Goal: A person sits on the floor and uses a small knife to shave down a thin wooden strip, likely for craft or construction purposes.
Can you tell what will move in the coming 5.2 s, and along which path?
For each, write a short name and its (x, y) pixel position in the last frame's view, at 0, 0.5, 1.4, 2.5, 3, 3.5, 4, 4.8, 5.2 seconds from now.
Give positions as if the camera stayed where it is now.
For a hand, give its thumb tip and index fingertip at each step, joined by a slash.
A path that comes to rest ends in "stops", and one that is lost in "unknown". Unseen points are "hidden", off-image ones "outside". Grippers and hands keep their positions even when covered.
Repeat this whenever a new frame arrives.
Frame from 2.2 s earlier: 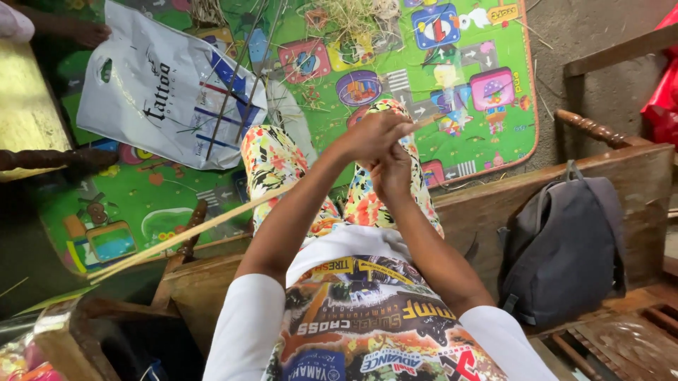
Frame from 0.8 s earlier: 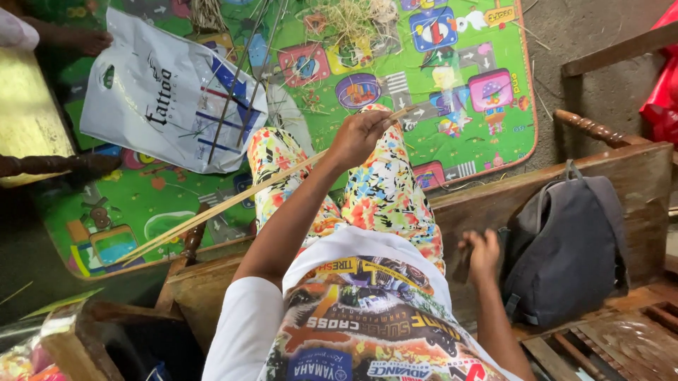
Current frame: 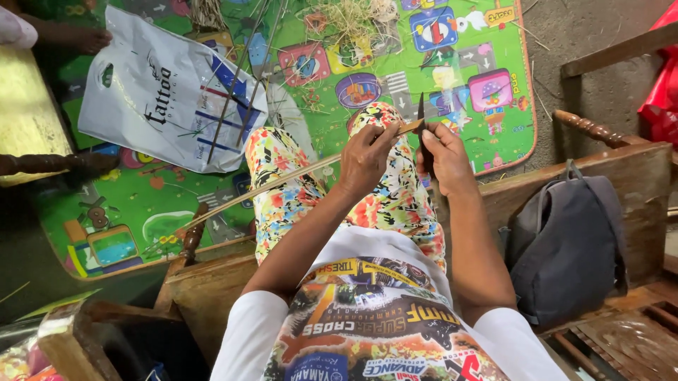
small knife with wooden handle: (425, 143) (422, 141) (432, 180) (433, 189) (442, 199) (479, 181) (478, 173) (457, 168) (448, 170)
thin wooden strip: (291, 176) (288, 179) (268, 184) (254, 190) (259, 182) (237, 172) (239, 188) (224, 193) (221, 187)
thin wooden strip: (286, 181) (283, 186) (263, 190) (251, 195) (256, 187) (232, 175) (238, 203) (232, 244) (265, 285)
left hand: (394, 138)/(396, 126) (395, 138)/(397, 125) (394, 136)/(400, 139) (397, 145)/(402, 145) (383, 161)/(386, 149) (306, 165)/(307, 161) (311, 175)/(308, 175) (299, 210)/(305, 203) (316, 241)/(315, 235)
right hand: (425, 133)/(418, 132) (422, 133)/(416, 120) (440, 142)/(420, 131) (420, 146)/(417, 136) (438, 149)/(435, 140) (490, 138)/(489, 134) (489, 136)/(486, 134) (461, 127)/(461, 127) (451, 127)/(451, 127)

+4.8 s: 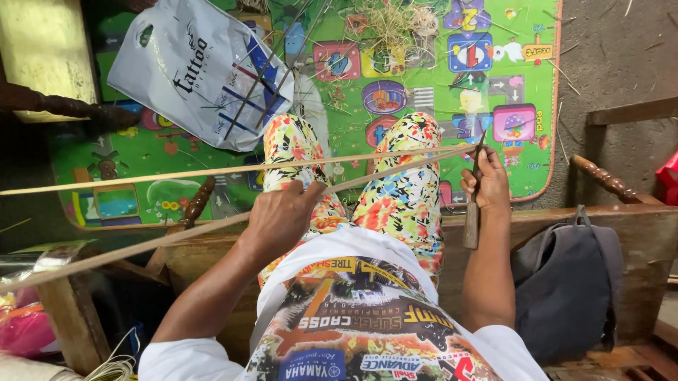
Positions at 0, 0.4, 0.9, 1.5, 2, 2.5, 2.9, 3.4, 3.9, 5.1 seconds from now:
small knife with wooden handle: (475, 188) (466, 190) (462, 192) (461, 196) (454, 205) (465, 200) (460, 196) (468, 200) (477, 200) (475, 213)
thin wooden strip: (238, 169) (236, 162) (231, 160) (232, 156) (238, 147) (250, 139) (259, 136) (263, 138) (273, 137) (286, 134)
thin wooden strip: (238, 219) (261, 264) (256, 253) (262, 258) (257, 214) (158, 244) (91, 291) (184, 260) (239, 176) (231, 223)
left hand: (312, 198)/(318, 193) (321, 232)/(321, 227) (314, 229)/(313, 231) (323, 226)/(324, 228) (305, 180)/(310, 174) (168, 251)/(167, 239) (83, 297)/(83, 293) (221, 215)/(221, 215) (237, 182)/(236, 168) (467, 161)/(470, 153)
right hand: (483, 150)/(483, 150) (473, 149)/(472, 149) (468, 149)/(467, 149) (466, 151)/(464, 150) (460, 159)/(460, 157) (477, 166)/(473, 169) (474, 161)/(471, 163) (479, 164)/(478, 163) (489, 162)/(487, 159) (488, 170)/(487, 161)

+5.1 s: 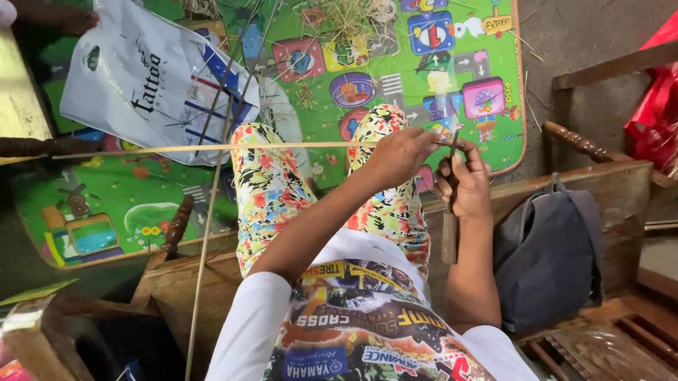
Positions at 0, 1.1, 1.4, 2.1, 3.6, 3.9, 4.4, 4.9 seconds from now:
small knife with wooden handle: (451, 199) (445, 209) (441, 207) (430, 208) (433, 210) (433, 208) (426, 196) (437, 201)
thin wooden strip: (249, 146) (286, 177) (282, 177) (271, 178) (272, 197) (272, 201) (276, 201) (272, 192)
left hand: (436, 148)/(438, 139) (425, 169)/(431, 178) (417, 149)/(423, 156) (427, 186)/(435, 149) (422, 195)/(430, 169) (425, 190)/(427, 170) (430, 173)/(422, 163) (421, 173)/(420, 145)
right hand: (457, 155)/(455, 146) (439, 188)/(452, 169) (438, 187)/(451, 169) (430, 175)/(445, 155) (434, 187)/(437, 172) (436, 183)/(441, 169) (440, 169)/(444, 158) (434, 168)/(435, 140)

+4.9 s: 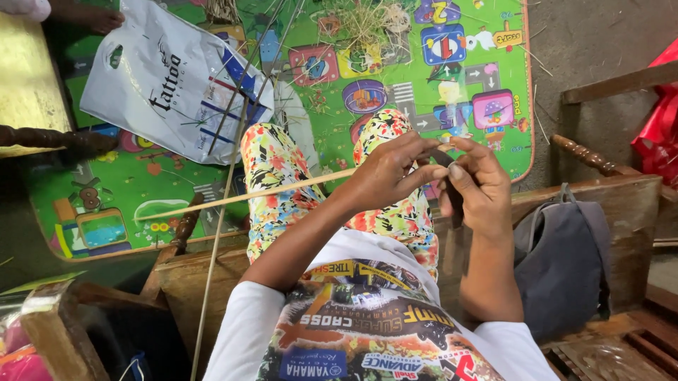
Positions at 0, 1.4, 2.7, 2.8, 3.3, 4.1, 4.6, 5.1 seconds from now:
small knife with wooden handle: (456, 201) (466, 218) (467, 217) (468, 218) (454, 209) (458, 216) stops
thin wooden strip: (295, 185) (295, 188) (291, 169) (292, 170) (292, 169) (305, 176) stops
left hand: (444, 171)/(443, 144) (446, 180)/(437, 156) (448, 174)/(444, 149) (448, 175)/(444, 151) (446, 160)/(431, 154) (449, 177)/(459, 145) (454, 177)/(459, 147) (455, 182)/(462, 150)
right hand: (453, 169)/(456, 141) (452, 171)/(450, 149) (457, 169)/(452, 148) (457, 171)/(452, 151) (469, 160)/(464, 145) (460, 174)/(462, 152) (459, 175)/(460, 157) (461, 176)/(461, 159)

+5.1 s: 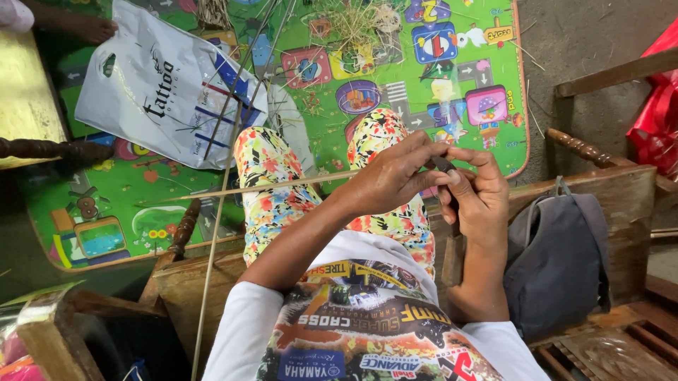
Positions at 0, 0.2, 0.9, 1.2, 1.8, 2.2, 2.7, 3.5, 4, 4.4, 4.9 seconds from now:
small knife with wooden handle: (453, 214) (453, 214) (455, 214) (461, 213) (454, 219) (456, 219) (465, 227) (464, 225) (462, 229) (464, 227) (460, 233)
thin wooden strip: (297, 182) (297, 184) (298, 180) (298, 179) (298, 180) (296, 182) (293, 182) (295, 178) (298, 167) (300, 167) (303, 162)
left hand: (445, 177)/(451, 145) (445, 178)/(451, 150) (449, 172)/(446, 155) (450, 181)/(446, 151) (434, 168)/(448, 160) (445, 181)/(445, 168) (450, 203)/(444, 165) (447, 190)/(436, 182) (449, 192)/(444, 174) (451, 185)/(441, 175) (443, 174)/(454, 166)
right hand: (453, 172)/(452, 155) (453, 175)/(451, 160) (459, 169)/(453, 155) (467, 166)/(470, 141) (452, 181)/(453, 158) (451, 181)/(448, 166) (464, 183)/(465, 156) (454, 183)/(447, 170) (454, 185)/(451, 166) (459, 184)/(451, 171) (466, 187)/(467, 164)

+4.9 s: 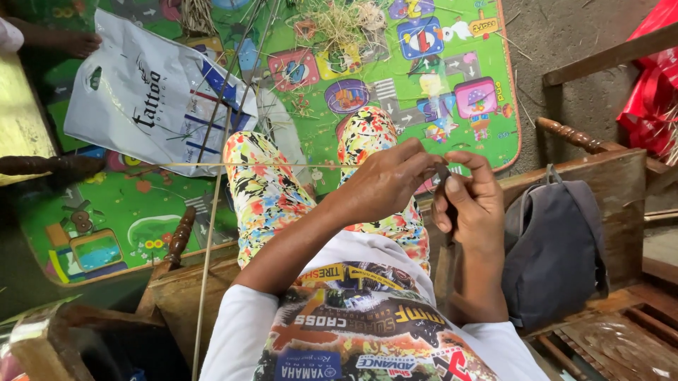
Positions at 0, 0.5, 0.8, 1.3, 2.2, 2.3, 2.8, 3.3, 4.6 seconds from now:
small knife with wooden handle: (449, 228) (451, 228) (454, 227) (456, 227) (455, 225) (456, 226) (455, 189) (423, 196) (454, 194)
thin wooden strip: (288, 165) (292, 166) (291, 165) (291, 160) (293, 159) (293, 161) (291, 154) (281, 157) (388, 138)
left hand: (428, 170)/(438, 162) (439, 190)/(445, 164) (441, 191)/(440, 168) (451, 186)/(449, 146) (450, 187)/(443, 158) (449, 186)/(441, 160) (428, 173)/(432, 145) (297, 164)/(293, 146) (424, 126)/(421, 125)
right hand: (452, 182)/(452, 158) (447, 187)/(445, 169) (451, 185)/(445, 172) (459, 180)/(461, 154) (448, 182)/(446, 163) (450, 183)/(445, 166) (464, 129)/(454, 122) (430, 162)/(424, 162) (460, 189)/(457, 190)

